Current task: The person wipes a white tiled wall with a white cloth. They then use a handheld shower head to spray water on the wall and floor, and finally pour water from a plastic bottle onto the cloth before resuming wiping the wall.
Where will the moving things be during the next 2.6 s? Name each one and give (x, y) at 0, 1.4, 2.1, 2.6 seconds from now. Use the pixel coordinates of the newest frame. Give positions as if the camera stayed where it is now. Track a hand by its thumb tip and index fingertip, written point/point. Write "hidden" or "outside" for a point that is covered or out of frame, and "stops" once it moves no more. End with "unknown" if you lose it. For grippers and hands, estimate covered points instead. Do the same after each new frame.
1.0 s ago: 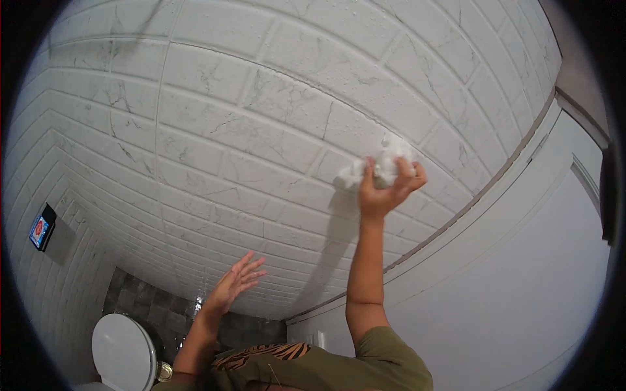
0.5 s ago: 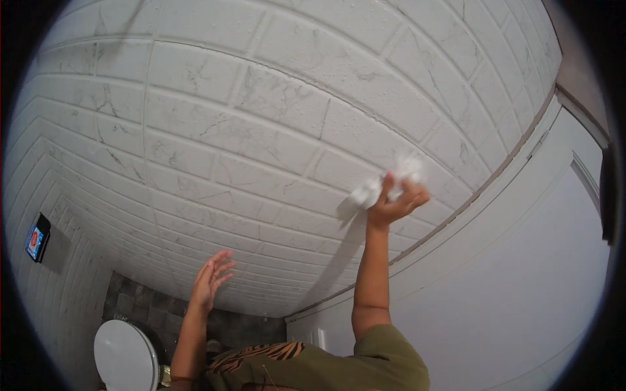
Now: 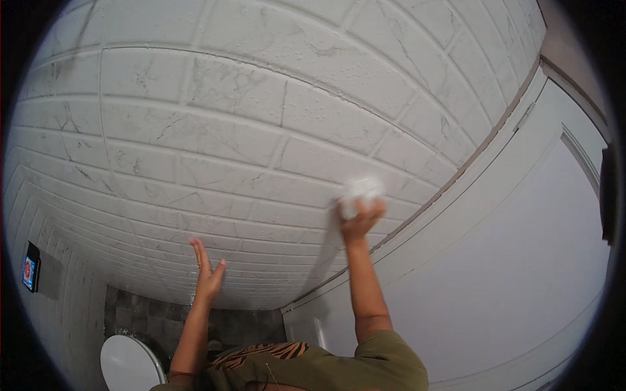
white cloth: (361, 194) (406, 208) (360, 239) (303, 247)
left hand: (222, 261)/(197, 238) (221, 264)/(198, 238) (213, 264)/(189, 239) (210, 268)/(185, 238)
right hand: (344, 200)/(360, 199) (389, 205)/(411, 205) (338, 235)/(361, 236) (295, 253)/(301, 248)

